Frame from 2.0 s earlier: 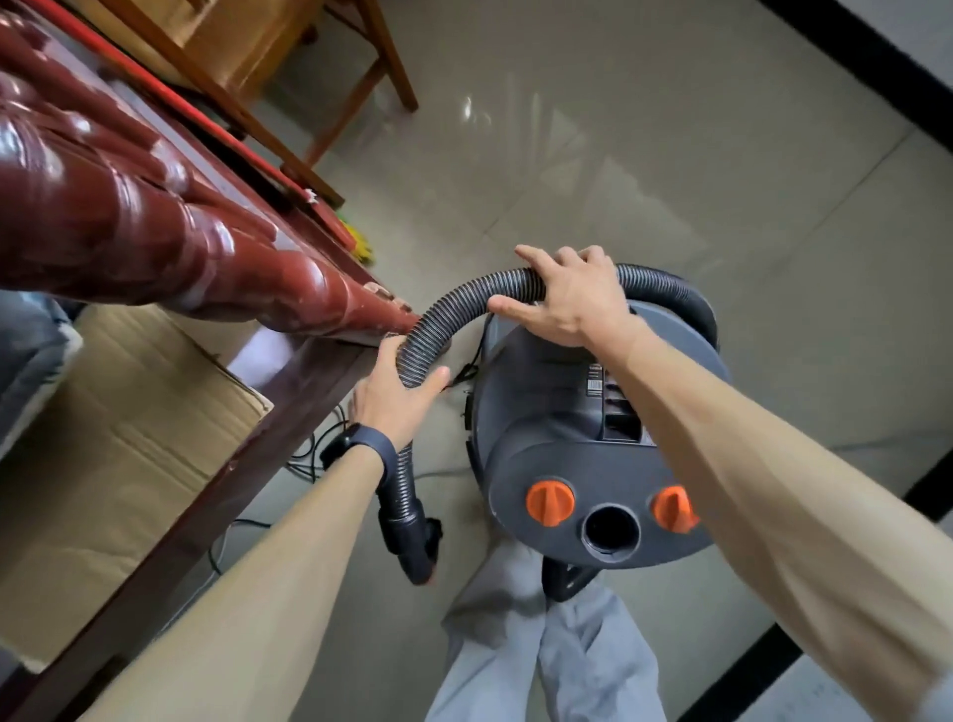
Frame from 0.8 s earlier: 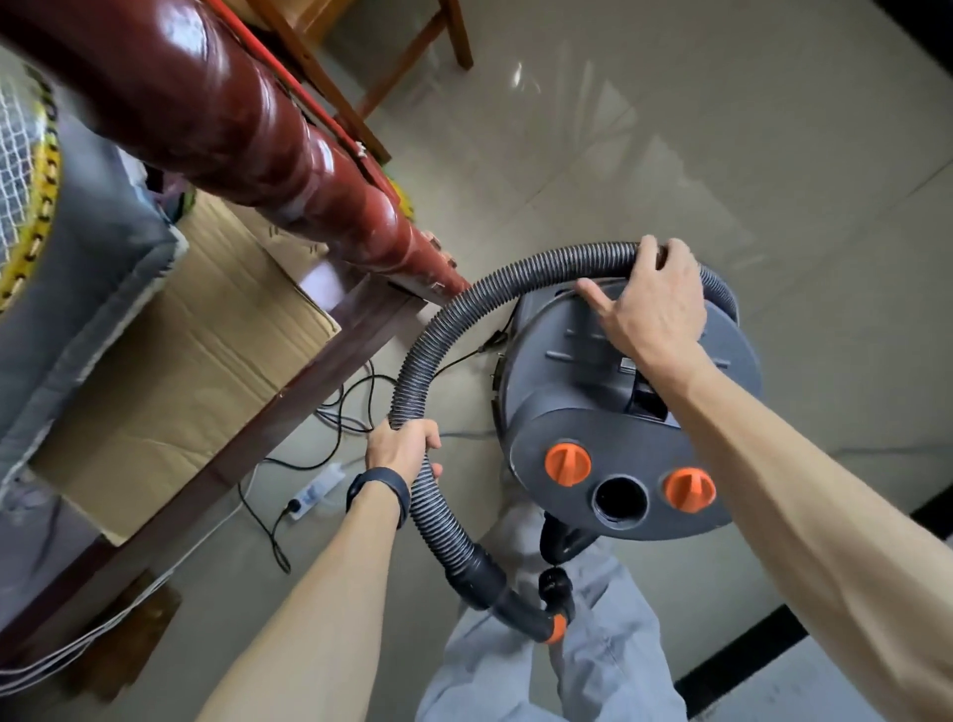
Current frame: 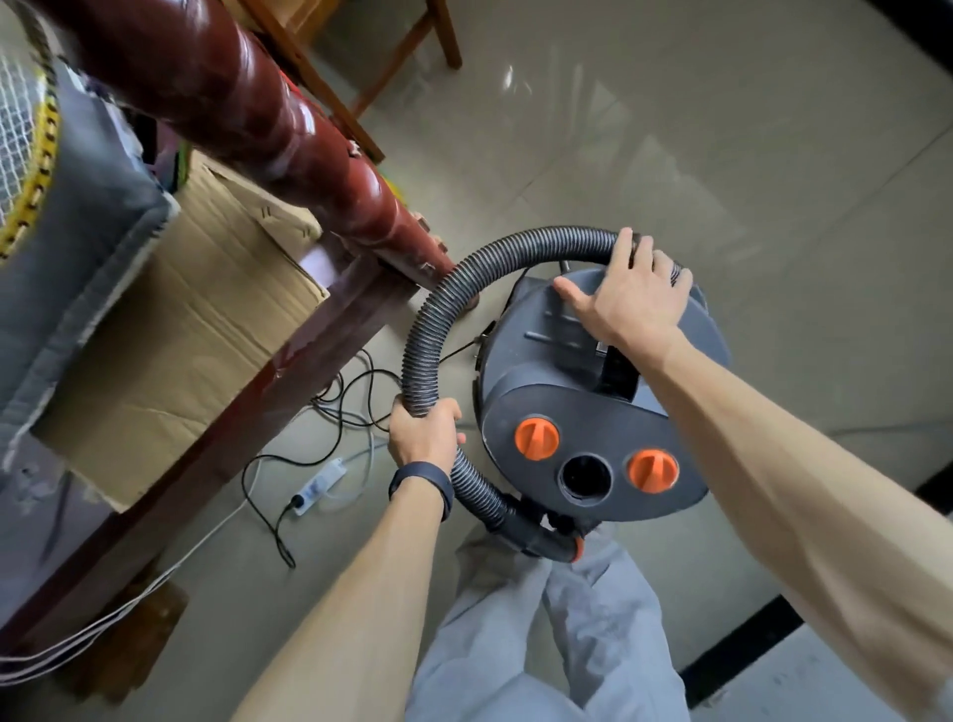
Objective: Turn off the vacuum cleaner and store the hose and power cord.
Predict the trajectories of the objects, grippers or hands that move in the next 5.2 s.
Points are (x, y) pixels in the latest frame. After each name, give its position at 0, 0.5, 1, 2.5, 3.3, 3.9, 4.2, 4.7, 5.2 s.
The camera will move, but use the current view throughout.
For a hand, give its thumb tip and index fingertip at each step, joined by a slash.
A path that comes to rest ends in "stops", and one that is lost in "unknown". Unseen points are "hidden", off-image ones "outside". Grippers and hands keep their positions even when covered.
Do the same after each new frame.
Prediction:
grey canister vacuum cleaner with orange knobs: (599, 399) (599, 399) (599, 399) (680, 352) hidden hidden hidden hidden hidden
black ribbed vacuum hose: (484, 265) (525, 295) (564, 264) (560, 258) (581, 351) stops
black power cord with plug: (343, 405) (343, 405) (343, 405) (343, 405) (343, 405) (343, 405) (343, 405) (335, 404) (320, 424)
left hand: (450, 411)/(434, 403) (489, 449)/(453, 417) (553, 324)/(517, 311) (553, 333)/(517, 278) (528, 447)/(529, 401) (260, 625)/(262, 588) (249, 585)/(247, 557) (294, 499)/(290, 491) (269, 501)/(269, 500)
right hand: (555, 278)/(633, 232) (590, 427)/(623, 371) (646, 392)/(648, 361) (608, 366)/(680, 318) (573, 457)/(582, 392) (298, 627)/(308, 588) (278, 589)/(290, 555) (308, 501)/(303, 479) (314, 518)/(296, 497)

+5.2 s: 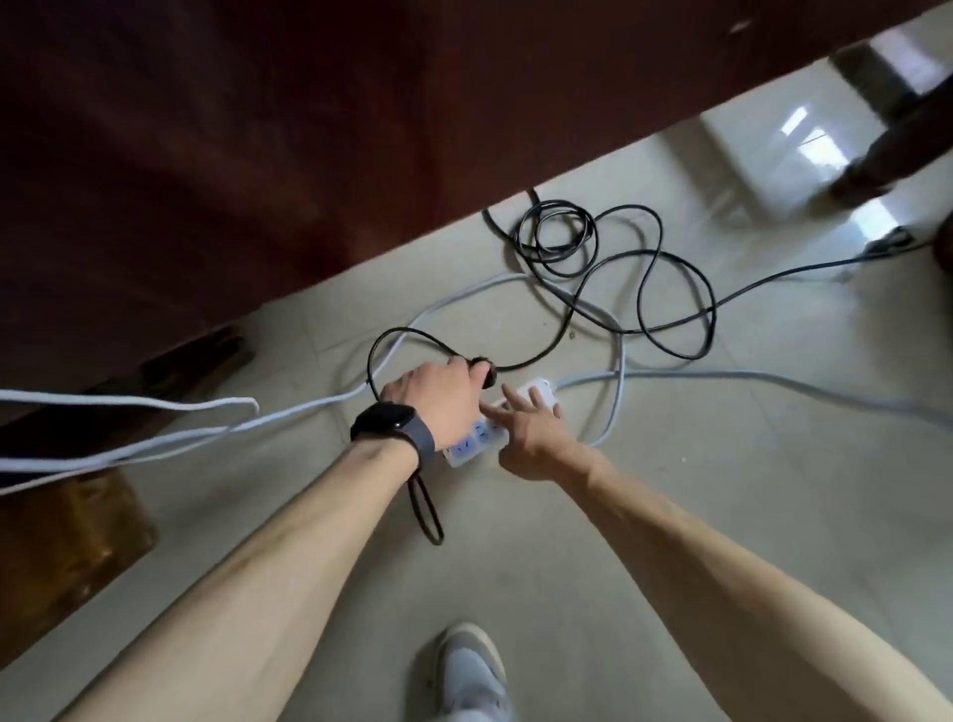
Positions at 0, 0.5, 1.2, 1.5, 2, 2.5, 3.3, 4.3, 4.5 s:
black power cord with plug: (588, 275) outside hidden hidden hidden hidden hidden hidden hidden

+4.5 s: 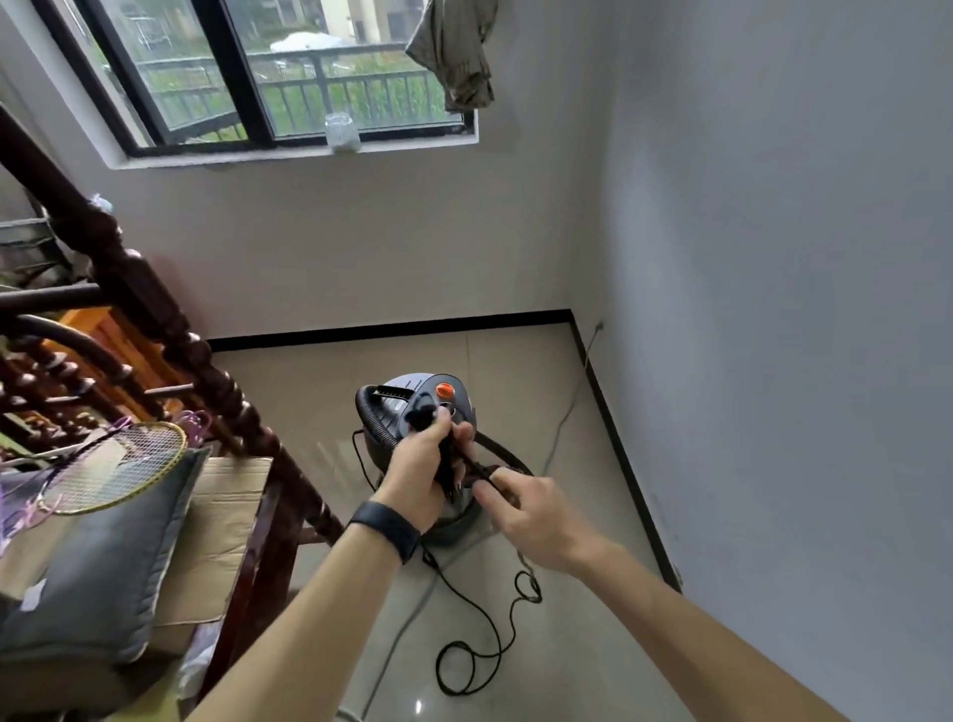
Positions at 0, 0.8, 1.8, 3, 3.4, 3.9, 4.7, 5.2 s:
black power cord with plug: (462, 469) (451, 521) (401, 449) (394, 459) (405, 518) (475, 518) (313, 437) (393, 399)
left hand: (451, 409)/(462, 424) (455, 460)/(477, 474) (349, 377)/(357, 394) (338, 396)/(341, 407) (403, 452)/(405, 464) (455, 472)/(469, 483) (306, 383)/(311, 392) (380, 373)/(385, 378)
right hand: (472, 483)/(488, 513) (469, 463)/(474, 481) (518, 551)/(539, 573) (553, 579)/(582, 607) (607, 533)/(594, 560) (512, 569)/(498, 528) (505, 453)/(506, 457) (408, 421)/(417, 420)

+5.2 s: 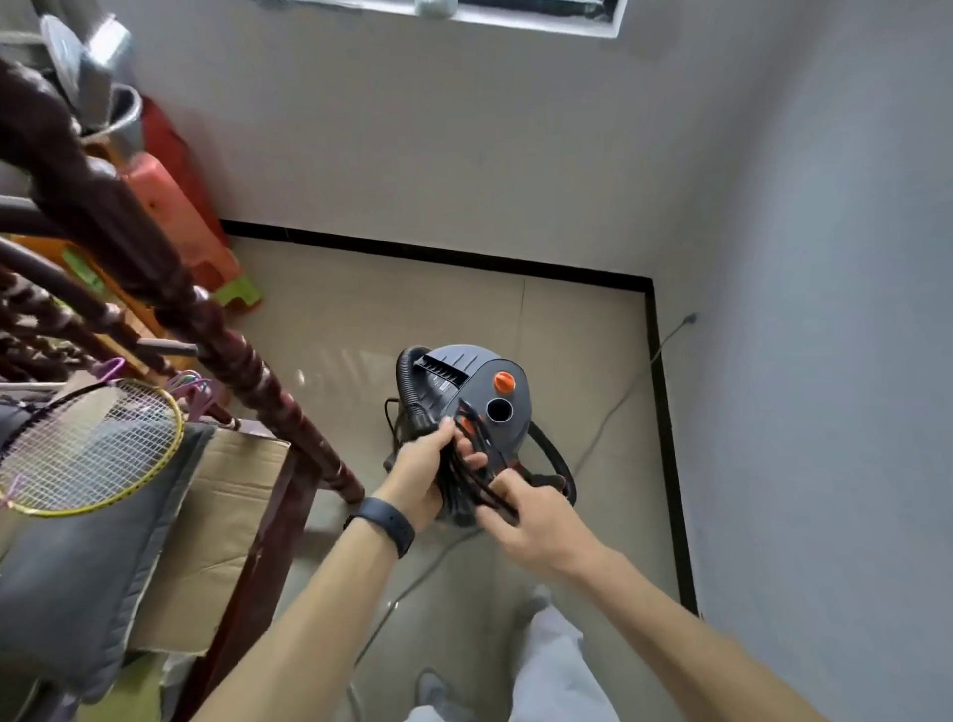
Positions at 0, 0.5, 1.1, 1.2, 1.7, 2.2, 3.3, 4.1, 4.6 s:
grey canister vacuum cleaner with orange knobs: (469, 417) (469, 417) (469, 417) (469, 417) (469, 417) (472, 426) (395, 338) (322, 263) (283, 244)
black ribbed vacuum hose: (412, 402) (412, 402) (412, 402) (412, 402) (412, 402) (404, 427) (334, 356) (271, 282) (233, 261)
black power cord with plug: (465, 469) (420, 340) (500, 348) (491, 348) (482, 355) (475, 377) (395, 301) (316, 225) (273, 209)
left hand: (452, 418)/(460, 437) (417, 297)/(419, 310) (502, 347)/(502, 358) (495, 345)/(497, 354) (479, 336)/(469, 338) (466, 376)/(432, 379) (379, 302)/(348, 300) (299, 230)/(273, 235) (258, 216)/(231, 229)
right hand: (480, 508)/(495, 510) (567, 407)/(560, 437) (509, 381)/(501, 370) (516, 372)/(531, 347) (492, 352)/(500, 356) (482, 378)/(492, 354) (401, 302)/(424, 281) (323, 226)/(338, 211) (280, 209)/(292, 194)

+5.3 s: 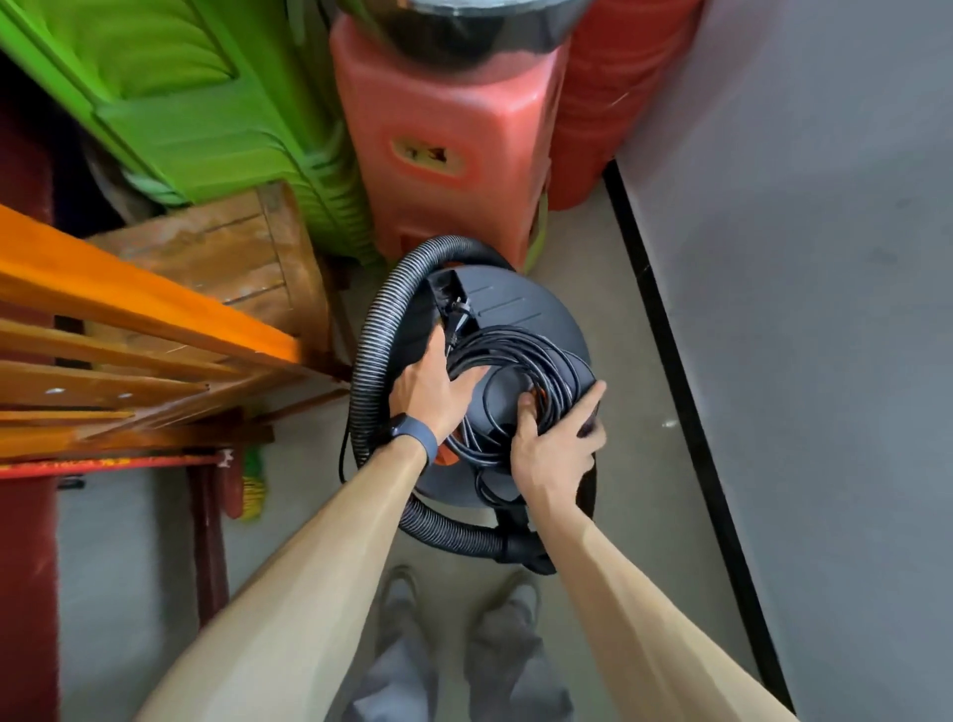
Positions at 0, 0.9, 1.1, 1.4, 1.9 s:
grey canister vacuum cleaner with orange knobs: (491, 384) (445, 351) (442, 351) stops
black ribbed vacuum hose: (371, 365) (321, 320) (317, 321) (307, 317) (307, 317)
black power cord with plug: (506, 390) (450, 356) (448, 360) (432, 360) (432, 360)
left hand: (484, 359)/(445, 315) (428, 324)/(396, 280) (425, 328)/(389, 283) (402, 363)/(358, 308) (407, 351)/(385, 290)
right hand: (528, 394)/(602, 387) (474, 364)/(546, 355) (468, 368)/(542, 359) (452, 377)/(513, 337) (463, 363)/(512, 329)

